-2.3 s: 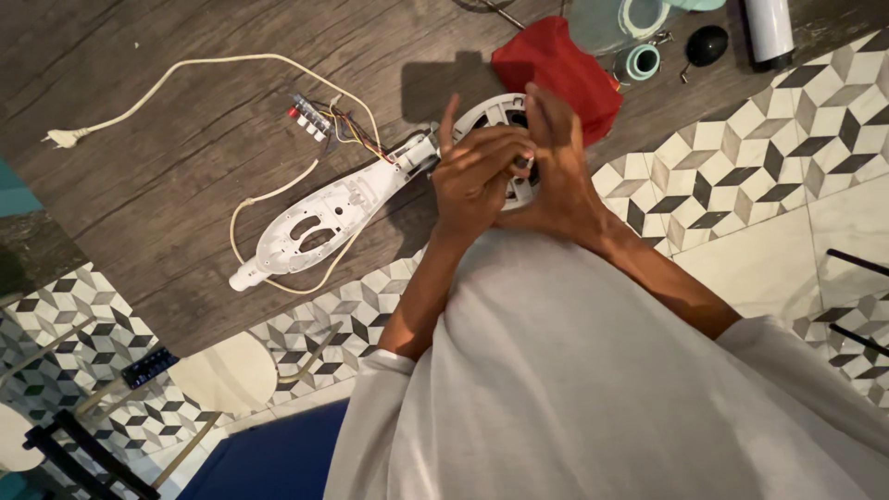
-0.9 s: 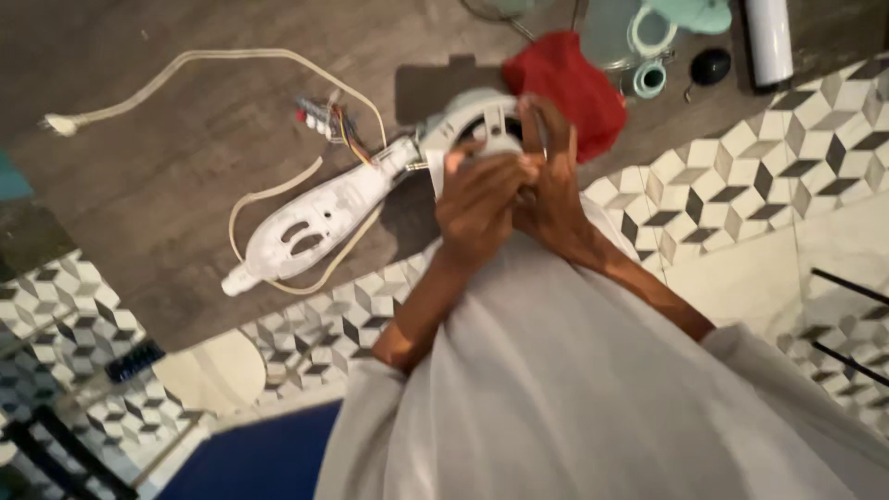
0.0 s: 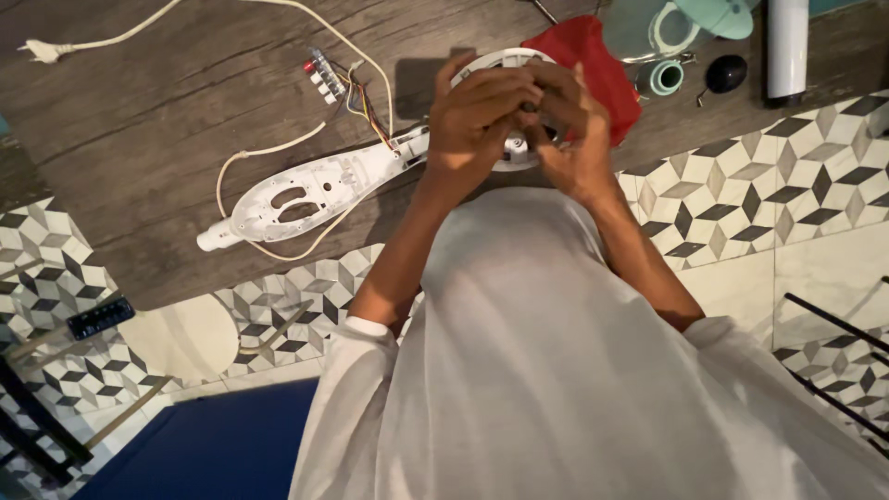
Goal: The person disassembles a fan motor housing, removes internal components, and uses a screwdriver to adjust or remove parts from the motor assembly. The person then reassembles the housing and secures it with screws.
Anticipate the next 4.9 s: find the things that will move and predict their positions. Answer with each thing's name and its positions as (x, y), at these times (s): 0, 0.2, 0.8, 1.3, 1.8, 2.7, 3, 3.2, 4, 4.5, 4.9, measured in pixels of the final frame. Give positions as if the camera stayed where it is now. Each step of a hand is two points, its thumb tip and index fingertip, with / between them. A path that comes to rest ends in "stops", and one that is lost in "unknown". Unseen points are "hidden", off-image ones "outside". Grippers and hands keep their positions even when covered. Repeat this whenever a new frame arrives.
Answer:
round white fan motor housing: (508, 111) (516, 110) (539, 120) (534, 111) (540, 104) (525, 120) (515, 126) (522, 123) (527, 118) (527, 123) (535, 120)
left hand: (522, 111)/(535, 98) (535, 111)/(539, 95) (513, 161)/(479, 123) (509, 159)/(504, 133) (495, 147)/(477, 114) (481, 162)/(478, 156) (476, 148)/(473, 141) (471, 147)/(466, 137) (501, 142)/(469, 115) (520, 164)/(478, 117) (540, 177)/(505, 77)
right hand: (516, 116)/(517, 93) (533, 108)/(529, 94) (572, 124)/(555, 112) (568, 115)/(559, 117) (564, 98)/(562, 102) (535, 128)/(542, 105) (544, 136)/(533, 121) (540, 132)/(539, 119) (549, 124)/(546, 109) (555, 139)/(544, 126) (538, 149)/(531, 141)

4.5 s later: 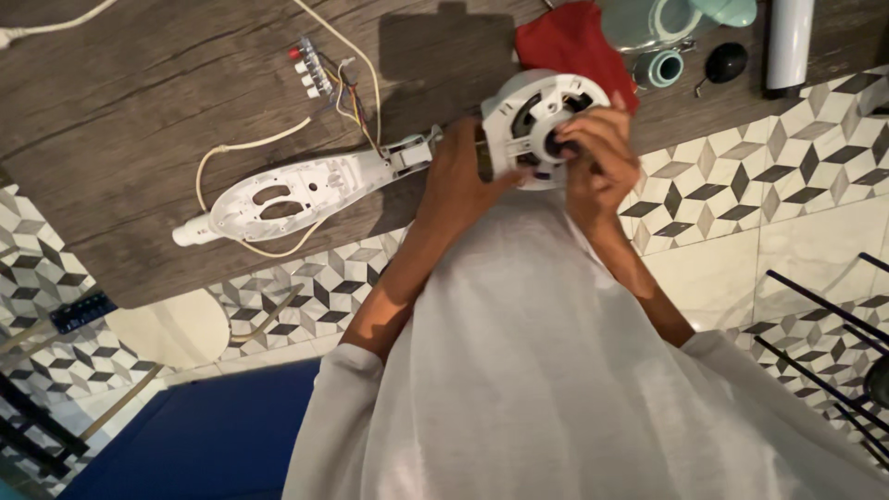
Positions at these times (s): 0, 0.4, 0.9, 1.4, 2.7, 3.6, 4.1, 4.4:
round white fan motor housing: (542, 129) (550, 127) (560, 126) (572, 109) (573, 102) (547, 100) (545, 108) (559, 114)
left hand: (533, 172)/(488, 118) (552, 184)/(522, 81) (563, 171)/(542, 68) (564, 144)/(552, 40) (559, 140)/(571, 113) (559, 112)/(554, 103) (558, 120)/(557, 103) (563, 129)/(561, 118)
right hand: (571, 147)/(561, 134) (553, 157)/(546, 150) (555, 153)/(548, 143) (557, 142)/(553, 136) (566, 132)/(575, 113) (557, 141)/(600, 92) (562, 154)/(596, 108) (673, 106)/(680, 91)

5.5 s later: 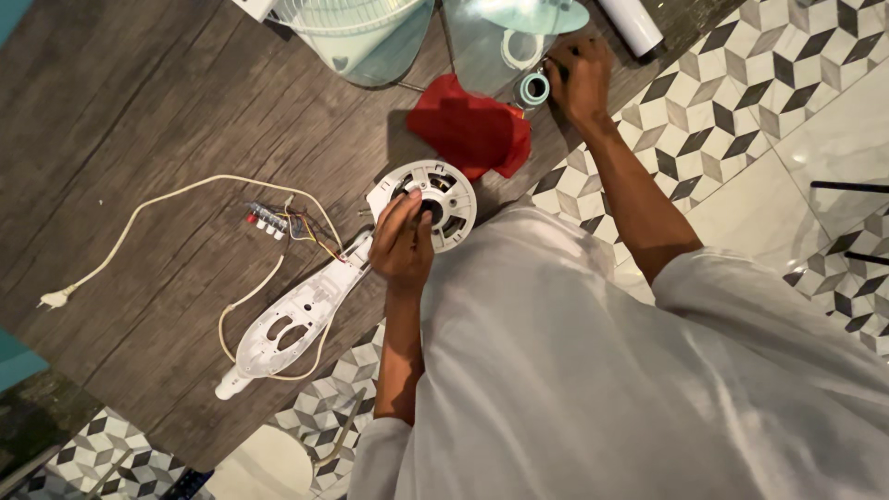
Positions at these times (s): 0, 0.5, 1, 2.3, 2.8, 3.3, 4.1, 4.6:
round white fan motor housing: (428, 204) (425, 209) (420, 214) (419, 215) (403, 214) (401, 207) stops
red screwdriver with yellow cap: (410, 86) (410, 86) (410, 86) (410, 86) (410, 86) (406, 90) (431, 93) (462, 79)
small metal screw: hidden (573, 60) (408, 200) (402, 203) (390, 198) stops
left hand: (424, 208)/(419, 200) (425, 215)/(415, 204) (426, 219)/(414, 212) (430, 222)/(418, 221) (402, 215)/(397, 211) (395, 213)/(396, 210) stops
right hand: (550, 63)/(551, 52) (577, 65)/(579, 57) (435, 194)/(423, 181) (427, 197)/(415, 177) (431, 160)/(423, 146) (419, 115)/(417, 99) (436, 89)/(432, 89) (482, 14)/outside

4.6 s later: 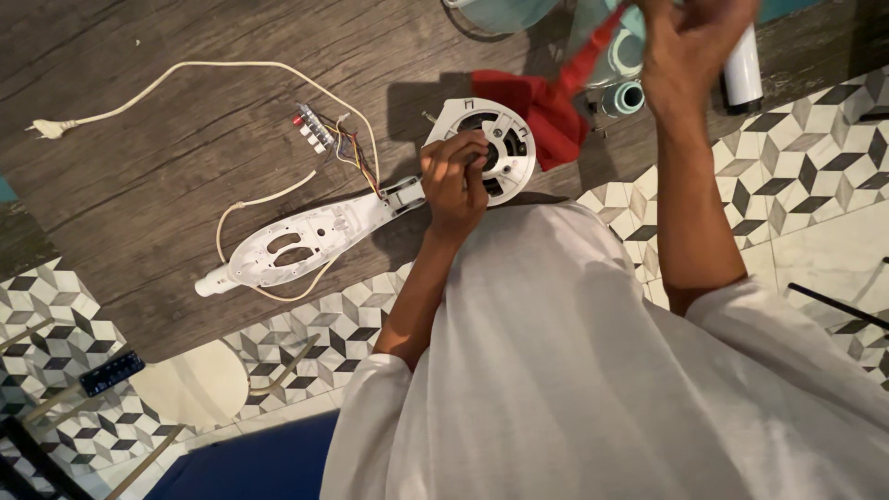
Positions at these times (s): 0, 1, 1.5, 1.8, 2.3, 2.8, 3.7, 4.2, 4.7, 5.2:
red screwdriver with yellow cap: (594, 49) (582, 53) outside (673, 32) (629, 27) (574, 43) (552, 36) (569, 45) (564, 40) (575, 70)
left hand: (478, 152)/(479, 151) (483, 150)/(488, 151) (485, 145)/(486, 148) (486, 148)/(487, 149) (491, 149)/(488, 149) (490, 148)/(491, 147) (490, 146)/(491, 149) (490, 143)/(493, 144) (498, 142)/(497, 145) (502, 141)/(500, 142)
right hand: outside (604, 38)/(594, 25) outside (591, 74)/(587, 81) (557, 75)/(559, 78) (525, 101)/(526, 98) (512, 122)/(518, 104) (514, 125)/(513, 110) (516, 119)/(518, 108) (527, 123)/(529, 114)

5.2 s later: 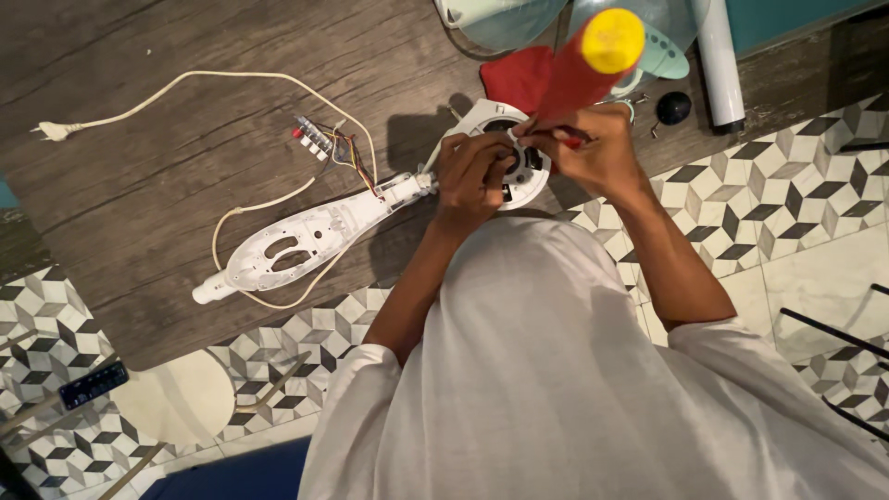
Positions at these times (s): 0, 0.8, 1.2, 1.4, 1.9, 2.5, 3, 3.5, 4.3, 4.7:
round white fan motor housing: (501, 154) (487, 161) (488, 160) (484, 161) (514, 112) (527, 103) (525, 88) (529, 101) (526, 107) (527, 100)
red screwdriver with yellow cap: (572, 83) (561, 97) (529, 114) (539, 102) (548, 119) (606, 95) (593, 98) (621, 99) (631, 141) (633, 114)
left hand: (506, 154)/(504, 154) (521, 161)/(513, 128) (512, 156)/(514, 136) (506, 151)/(509, 136) (534, 157)/(532, 79) (554, 148)/(536, 63) (554, 137)/(535, 45) (553, 158)/(545, 68) (534, 161)/(522, 55) (537, 156)/(513, 53)
right hand: (529, 136)/(531, 127) (522, 137)/(534, 121) (505, 178)/(573, 73) (542, 162)/(481, 98) (675, 108)/(568, 69) (620, 113)/(624, 45) (692, 105)/(613, 64) (716, 110)/(664, 41) (663, 189)/(682, 128) (740, 134)/(729, 80)

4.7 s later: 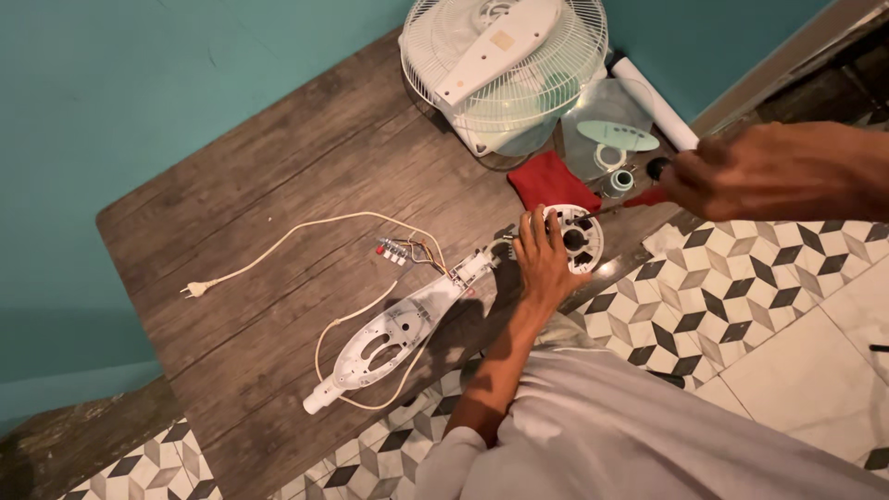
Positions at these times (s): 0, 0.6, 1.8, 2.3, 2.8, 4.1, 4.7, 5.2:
round white fan motor housing: (568, 239) (564, 235) (567, 246) (561, 246) (564, 249) (558, 256) stops
red screwdriver with yellow cap: (647, 197) (645, 204) (629, 207) (635, 215) (676, 188) (558, 209) stops
left hand: (590, 277)/(549, 212) (589, 273)/(545, 207) (591, 279)/(548, 219) (591, 270)/(540, 221) (586, 278)/(541, 220) (594, 287)/(533, 233) (568, 272)/(536, 241) (567, 271)/(537, 243)
right hand: (716, 182)/(690, 161) (707, 195)/(692, 182) (675, 183)/(645, 175) (672, 217)/(646, 201) (697, 205)/(698, 171) (576, 264)/(577, 248) (547, 269)/(581, 235) (550, 271)/(577, 236)

